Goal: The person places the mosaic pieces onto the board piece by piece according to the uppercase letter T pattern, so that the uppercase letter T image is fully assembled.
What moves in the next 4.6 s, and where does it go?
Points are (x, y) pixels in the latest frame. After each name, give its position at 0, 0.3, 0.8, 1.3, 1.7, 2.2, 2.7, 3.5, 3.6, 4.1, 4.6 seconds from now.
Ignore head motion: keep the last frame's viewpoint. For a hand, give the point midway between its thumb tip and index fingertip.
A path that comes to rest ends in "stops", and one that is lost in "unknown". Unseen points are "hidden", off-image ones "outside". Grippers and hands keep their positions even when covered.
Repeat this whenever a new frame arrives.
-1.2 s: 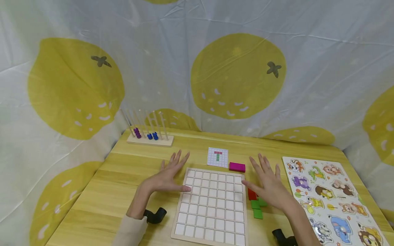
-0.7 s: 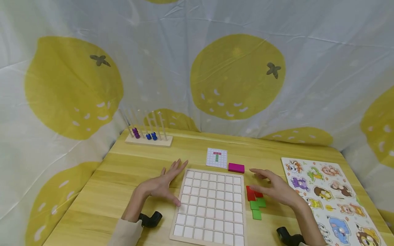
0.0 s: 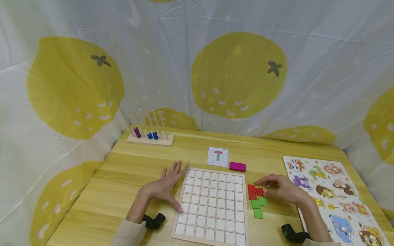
red square tile: (259, 192) (260, 192) (259, 192) (260, 191) (260, 188) (251, 180) (226, 185) (224, 185) stops
right hand: (255, 190) (257, 191) (257, 192) (257, 193) (256, 190) (247, 183) (223, 188) (220, 186) stops

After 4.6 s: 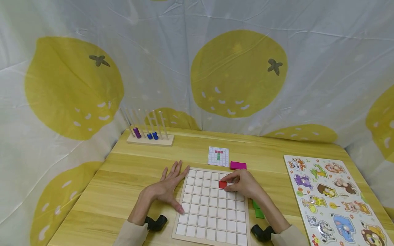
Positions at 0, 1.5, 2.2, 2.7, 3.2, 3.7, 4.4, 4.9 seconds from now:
red square tile: hidden (252, 186) (253, 185) (253, 185) (253, 184) (253, 184) (229, 178) (217, 182)
right hand: (219, 187) (249, 186) (253, 184) (251, 185) (249, 185) (249, 186) (225, 180) (212, 185)

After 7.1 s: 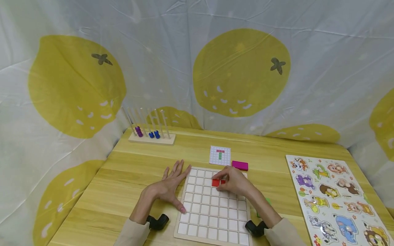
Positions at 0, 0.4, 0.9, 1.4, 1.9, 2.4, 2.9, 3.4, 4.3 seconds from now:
red square tile: (254, 196) (254, 196) (254, 196) (256, 190) (255, 187) (255, 187) (255, 187) (255, 186) (251, 185)
right hand: (211, 185) (223, 181) (247, 187) (252, 190) (252, 183) (252, 186) (252, 187) (252, 188) (247, 186)

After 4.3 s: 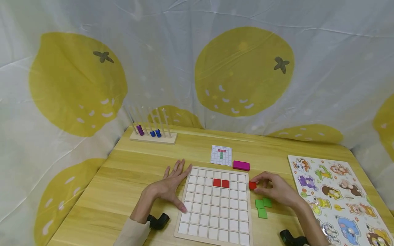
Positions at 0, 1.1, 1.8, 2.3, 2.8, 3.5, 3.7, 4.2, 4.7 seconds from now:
red square tile: (252, 185) (210, 181) stops
right hand: (249, 186) (206, 183) (204, 183) (204, 183) (203, 183) (218, 180) (235, 183) (257, 196) (262, 202)

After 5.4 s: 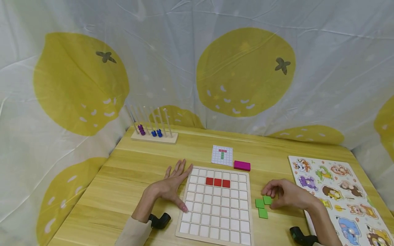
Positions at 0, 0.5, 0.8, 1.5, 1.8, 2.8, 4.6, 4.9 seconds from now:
green square tile: (267, 200) (268, 201) (268, 200) (265, 196) (263, 190) (218, 191) stops
right hand: (262, 201) (264, 202) (264, 202) (262, 197) (260, 192) (215, 193) (222, 189) (241, 189)

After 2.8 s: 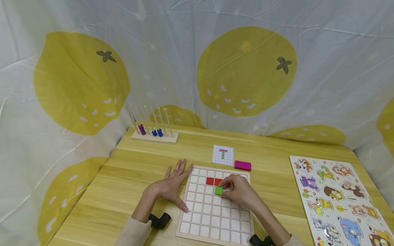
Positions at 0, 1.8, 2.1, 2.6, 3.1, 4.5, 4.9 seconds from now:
green square tile: (260, 204) (260, 204) (260, 204) (260, 204) (262, 190) stops
right hand: (215, 193) (223, 189) (242, 189) (255, 199) (259, 190) stops

